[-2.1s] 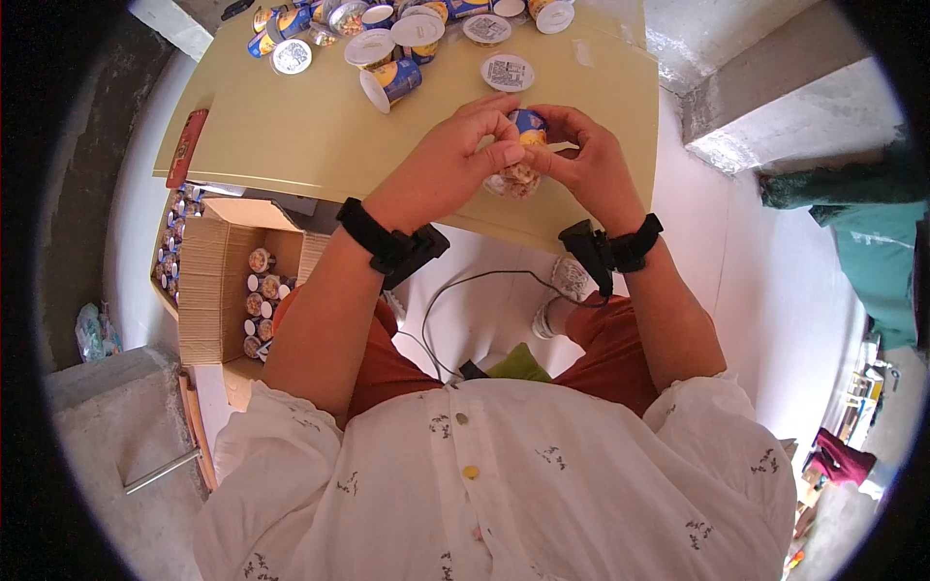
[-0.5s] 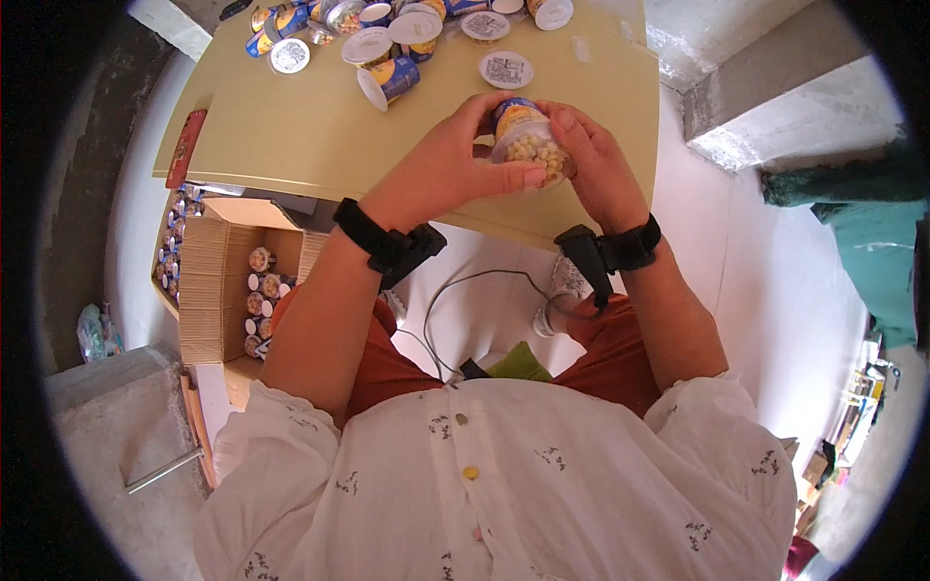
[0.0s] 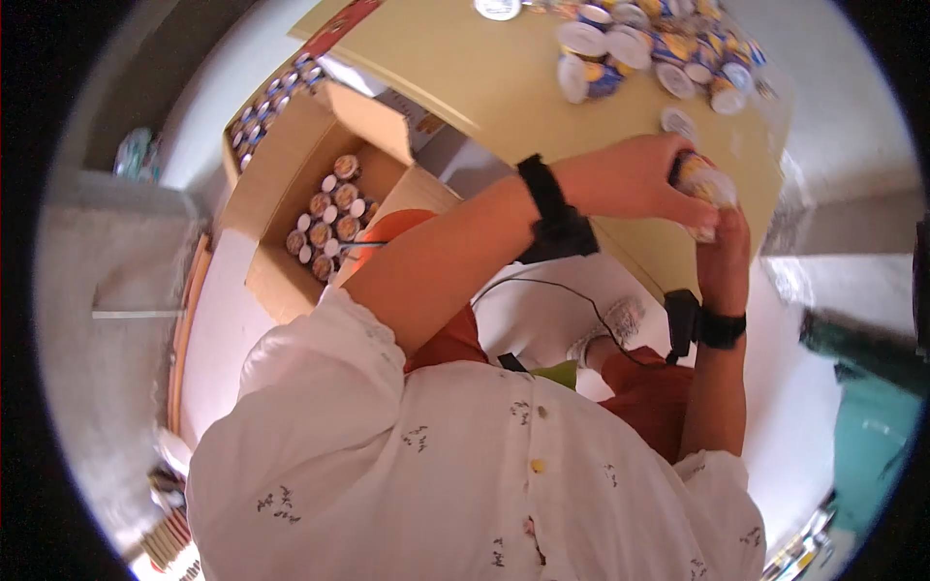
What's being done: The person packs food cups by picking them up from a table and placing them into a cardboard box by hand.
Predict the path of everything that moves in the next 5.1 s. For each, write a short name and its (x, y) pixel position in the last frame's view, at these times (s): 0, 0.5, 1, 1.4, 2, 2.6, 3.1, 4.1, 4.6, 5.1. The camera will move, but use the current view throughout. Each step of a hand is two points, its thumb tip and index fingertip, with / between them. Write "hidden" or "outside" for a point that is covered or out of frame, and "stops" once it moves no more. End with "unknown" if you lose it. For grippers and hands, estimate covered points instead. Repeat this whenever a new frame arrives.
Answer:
blue yogurt cup with clear cereal lid: (702, 182) (586, 119) (365, 141) (356, 143) (352, 178) (372, 176) (364, 177) hidden hidden hidden
left hand: (710, 222)/(697, 163) (593, 112)/(565, 96) (327, 135)/(372, 126) (325, 149)/(357, 142) (340, 179)/(355, 173) (360, 175)/(367, 170) (370, 179)/(372, 179) (346, 103)/(369, 91) (583, 15)/(593, 24) (591, 78)/(553, 63)
right hand: (714, 206)/(696, 175) (664, 101)/(590, 93) (368, 103)/(370, 109) (353, 133)/(365, 121) (352, 110)/(359, 117) (354, 114)/(359, 121) (354, 119)/(356, 124) (396, 83)/(395, 81) (643, 108)/(626, 93) (678, 81)/(684, 67)

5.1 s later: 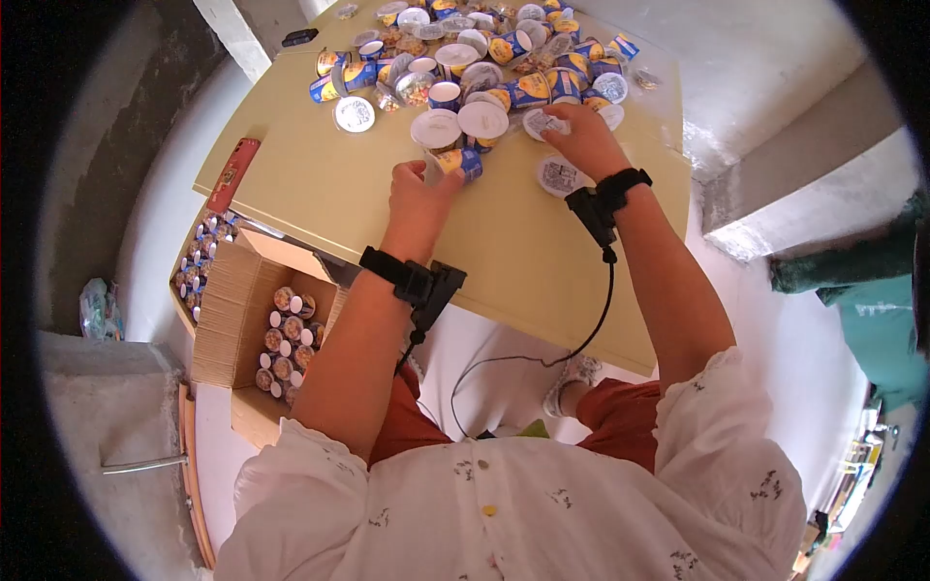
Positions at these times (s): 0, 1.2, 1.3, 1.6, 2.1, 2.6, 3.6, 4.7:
blue and yellow yogurt cup: (453, 164) (488, 239) (488, 237) (481, 241) (481, 241) (477, 245) (477, 251) (487, 236)
clear dome lid filled with cereal: (546, 125) (523, 179) (524, 180) (519, 179) (519, 195) (517, 216) (540, 216) (482, 224)
left hand: (452, 172)/(416, 167) (502, 271)/(484, 212) (503, 265)/(480, 205) (495, 237)/(456, 188) (460, 216)/(444, 191) (475, 238)/(456, 212) (500, 244)/(479, 175) (502, 254)/(474, 204)
right hand: (541, 131)/(545, 110) (533, 194)/(511, 170) (536, 189)/(512, 166) (527, 182)/(508, 170) (513, 178)/(505, 171) (501, 251)/(481, 233) (578, 197)/(535, 188) (532, 231)/(512, 217)

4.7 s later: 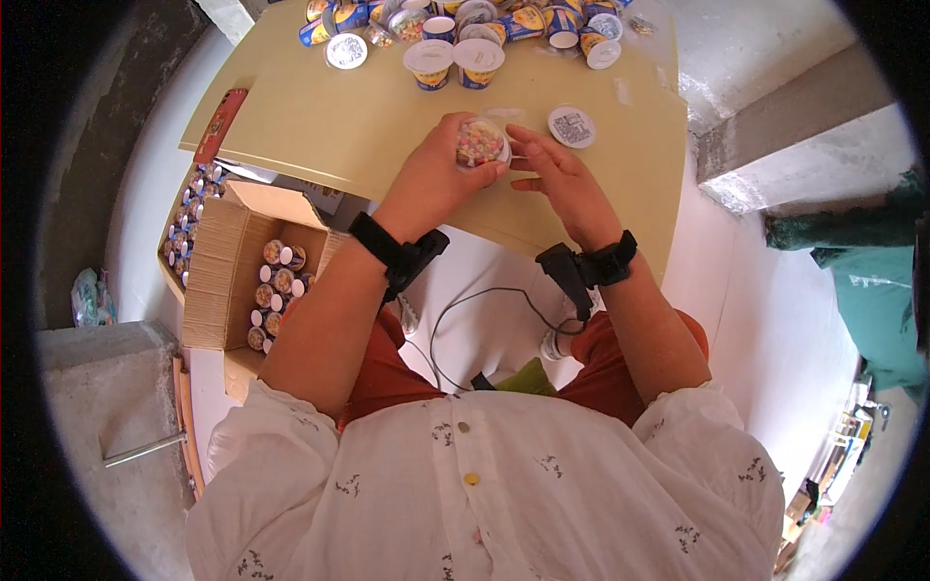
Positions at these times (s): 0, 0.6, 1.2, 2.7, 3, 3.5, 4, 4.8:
blue and yellow yogurt cup: (485, 151) (488, 154) (487, 157) (523, 135) (536, 133) (548, 144) (553, 159) (559, 160)
clear dome lid filled with cereal: (480, 142) (485, 146) (484, 149) (527, 133) (542, 134) (556, 146) (561, 168) (568, 174)
left hand: (501, 166)/(472, 120) (505, 174)/(475, 126) (504, 178)/(472, 126) (535, 168)/(504, 95) (549, 173)/(531, 114) (549, 185)/(535, 110) (544, 205)/(540, 126) (562, 202)/(541, 142)
right hand: (532, 142)/(510, 135) (514, 163)/(503, 134) (512, 165)/(502, 136) (561, 144)/(543, 123) (579, 146)/(561, 119) (599, 140)/(561, 124) (595, 138)/(554, 131) (598, 138)/(562, 128)

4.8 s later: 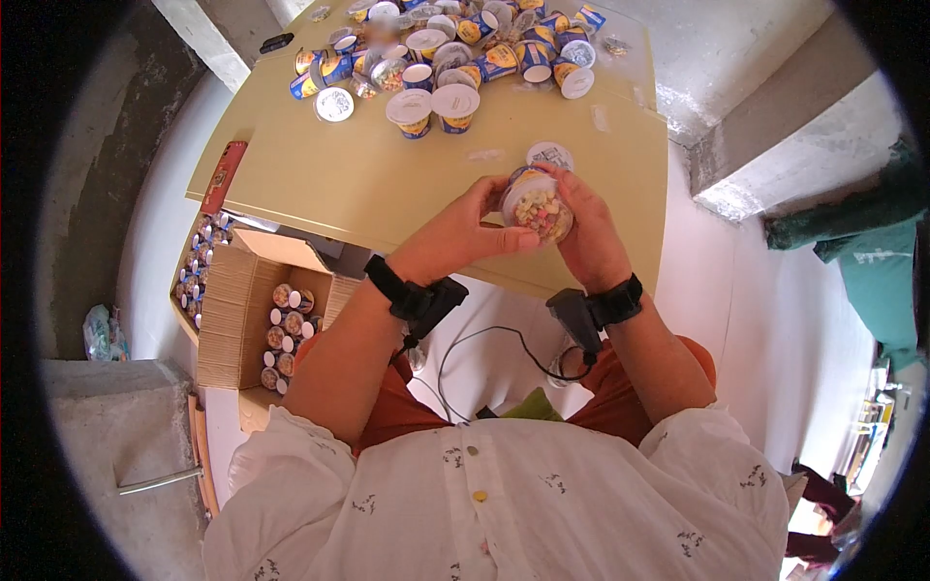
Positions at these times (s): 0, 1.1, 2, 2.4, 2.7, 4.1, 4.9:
blue and yellow yogurt cup: (532, 199) (530, 193) (528, 196) (528, 195) (525, 202) (515, 197) (524, 180)
clear dome lid filled with cereal: (541, 212) (536, 204) (535, 207) (535, 207) (532, 216) (524, 206) (530, 185)
right hand: (565, 174)/(533, 167) (576, 170)/(546, 159) (569, 173)/(534, 164) (565, 175)/(533, 167) (559, 178)/(529, 170) (536, 184)/(527, 172) (561, 163)/(531, 166)

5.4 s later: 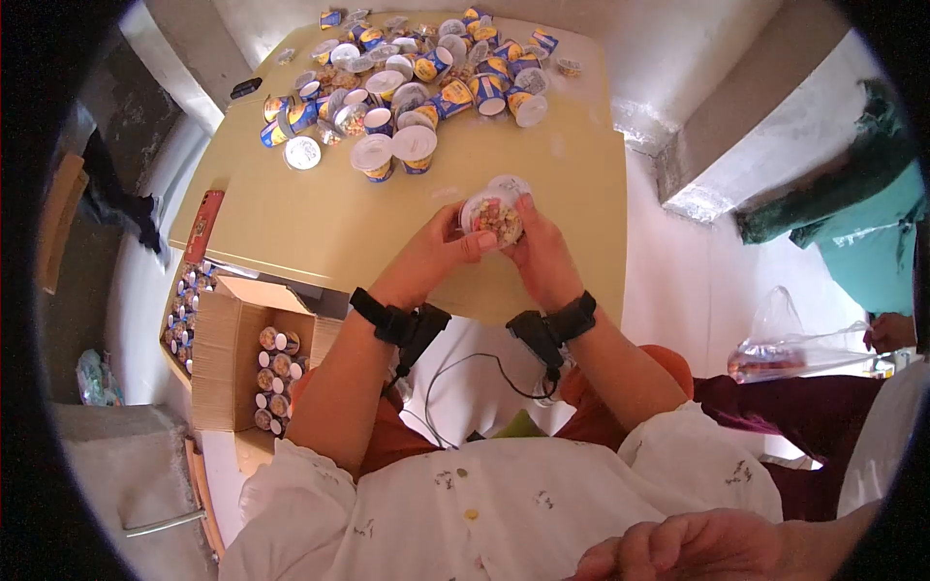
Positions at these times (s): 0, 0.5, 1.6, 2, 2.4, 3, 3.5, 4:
blue and yellow yogurt cup: (490, 219) (489, 217) (371, 204) (254, 303) (246, 328) (249, 334) (253, 336) (263, 320)
clear dome lid filled with cereal: (497, 222) (494, 220) (416, 183) (271, 286) (260, 319) (262, 329) (257, 322) (261, 315)
left hand: (492, 233)/(487, 210) (492, 232)/(485, 207) (371, 187)/(402, 177) (245, 308)/(275, 291) (240, 330)/(258, 304) (242, 340)/(265, 326) (256, 339)/(267, 328) (261, 322)/(268, 318)
right hand: (529, 196)/(497, 203) (524, 195)/(496, 200) (455, 168)/(419, 160) (281, 242)/(275, 265) (258, 287)/(268, 303) (258, 332)/(267, 320) (255, 313)/(271, 319) (276, 317)/(282, 313)

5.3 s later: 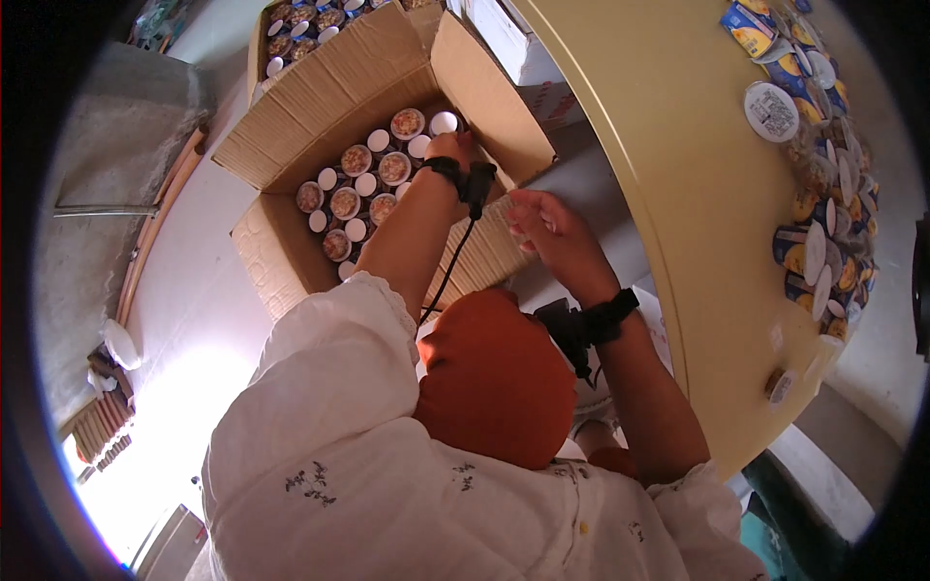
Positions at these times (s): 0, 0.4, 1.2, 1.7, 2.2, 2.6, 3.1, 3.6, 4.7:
blue and yellow yogurt cup: (804, 250) (804, 250) (804, 250) (804, 250) (804, 250) (804, 250) (808, 253) (809, 279) (765, 405)
clear dome lid filled with cereal: hidden hidden hidden (834, 268) (834, 268) (834, 268) (834, 268) (841, 237) (792, 418)
left hand: (455, 140)/(454, 138) (465, 122)/(471, 127) (466, 113)/(471, 114) (681, 230)/(692, 220) (854, 357)/(845, 311) (807, 284)/(830, 238) (786, 287)/(824, 253) (805, 307)/(827, 260) (791, 386)/(795, 367)
right hand: (516, 211)/(512, 200) (520, 209)/(514, 199) (547, 226)/(539, 204) (736, 372)/(726, 330) (816, 432)/(819, 405) (823, 389)/(826, 370) (849, 254)/(855, 234) (834, 240)/(840, 230) (804, 442)/(797, 426)

